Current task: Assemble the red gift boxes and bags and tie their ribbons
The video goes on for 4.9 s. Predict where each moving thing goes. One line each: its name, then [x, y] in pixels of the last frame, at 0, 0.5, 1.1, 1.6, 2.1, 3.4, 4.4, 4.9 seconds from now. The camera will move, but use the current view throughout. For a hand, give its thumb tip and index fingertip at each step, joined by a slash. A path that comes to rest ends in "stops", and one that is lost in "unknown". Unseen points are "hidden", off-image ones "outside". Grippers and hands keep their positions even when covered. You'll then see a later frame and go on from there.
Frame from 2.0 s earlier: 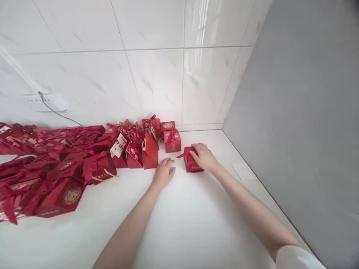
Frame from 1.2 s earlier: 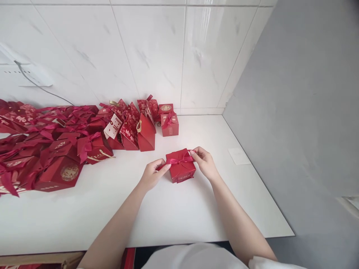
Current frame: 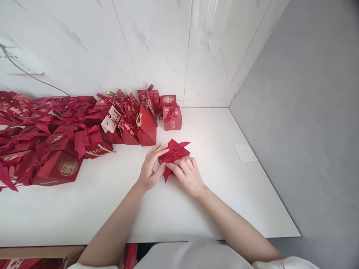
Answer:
red gift box with ribbon bow and cord handles: [174, 155] [175, 155] [178, 156] [181, 161] [181, 161] [175, 166] [174, 168] [177, 170]
left hand: [165, 163]/[169, 150] [175, 170]/[174, 151] [179, 171]/[176, 151] [182, 184]/[182, 158] [181, 178]/[181, 157] [166, 164]/[167, 161] stops
right hand: [172, 170]/[166, 165] [179, 170]/[173, 170] [190, 156]/[188, 160] [199, 145]/[192, 142] [199, 152]/[199, 155] [188, 164]/[189, 160] [187, 165]/[184, 162] [186, 162]/[183, 156]

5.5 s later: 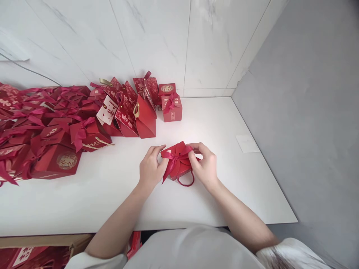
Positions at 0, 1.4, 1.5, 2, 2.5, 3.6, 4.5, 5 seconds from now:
left hand: [167, 153]/[167, 147] [164, 153]/[163, 144] [164, 152]/[163, 144] [162, 153]/[166, 147] [161, 154]/[165, 144] [159, 153]/[163, 145] [161, 153]/[163, 149] [164, 151]/[164, 155]
right hand: [192, 151]/[186, 149] [185, 149]/[187, 138] [187, 148]/[187, 138] [188, 147]/[187, 139] [189, 149]/[187, 138] [190, 150]/[187, 137] [188, 150]/[185, 140] [186, 159]/[182, 142]

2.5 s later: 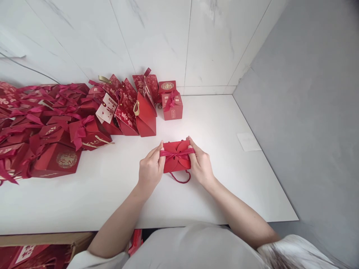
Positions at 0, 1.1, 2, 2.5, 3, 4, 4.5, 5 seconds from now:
red gift box with ribbon bow and cord handles: [177, 156] [177, 157] [178, 161] [178, 163] [177, 166] stops
left hand: [162, 152]/[165, 142] [160, 152]/[164, 143] [161, 152]/[164, 148] [165, 150]/[165, 153] [162, 158]/[157, 169] [167, 172]/[155, 176] [161, 164]/[165, 157] [166, 158]/[166, 159]
right hand: [190, 147]/[188, 136] [191, 148]/[188, 135] [190, 148]/[186, 138] [188, 157]/[183, 141] [180, 160]/[177, 158] [178, 164]/[178, 165] [198, 161]/[189, 153] [190, 156]/[186, 154]

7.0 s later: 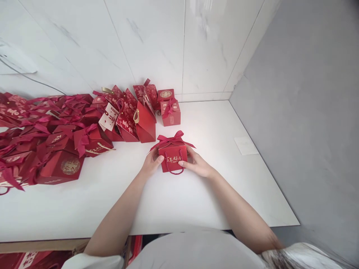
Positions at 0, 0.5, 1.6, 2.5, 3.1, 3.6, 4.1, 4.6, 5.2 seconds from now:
red gift box with ribbon bow and cord handles: [173, 155] [174, 152] [173, 150] [171, 150] [173, 150] [173, 150] [172, 149] stops
left hand: [162, 155]/[166, 144] [163, 157]/[168, 144] [162, 152]/[166, 143] [164, 151]/[167, 144] [164, 152]/[167, 143] [162, 151]/[166, 142] [159, 150]/[166, 146] [158, 151]/[163, 151] [159, 150]/[159, 155]
right hand: [179, 162]/[175, 146] [186, 151]/[181, 139] [185, 149]/[180, 140] [180, 153]/[180, 141] [184, 149]/[181, 139] [185, 149]/[181, 138] [185, 148]/[181, 141] [187, 147]/[186, 151] [188, 146]/[185, 150]

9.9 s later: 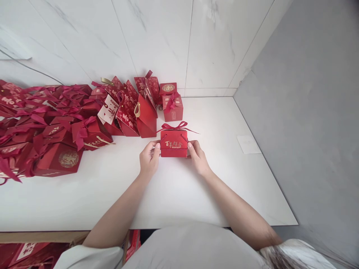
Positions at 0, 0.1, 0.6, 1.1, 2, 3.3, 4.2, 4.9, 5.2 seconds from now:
red gift box with ribbon bow and cord handles: [174, 143] [174, 143] [174, 143] [175, 143] [173, 145] [173, 139] [175, 139] [172, 138] [176, 135]
left hand: [159, 145]/[162, 147] [159, 145]/[161, 148] [159, 145]/[162, 146] [160, 148]/[162, 144] [162, 147]/[167, 136] [160, 153]/[165, 139] [163, 151]/[164, 136] [157, 150]/[165, 139] [165, 148]/[167, 139]
right hand: [189, 143]/[188, 147] [189, 143]/[188, 147] [189, 143]/[187, 147] [190, 143]/[189, 147] [183, 150]/[181, 137] [184, 152]/[187, 134] [185, 151]/[186, 135] [180, 155]/[185, 134] [185, 148]/[185, 137]

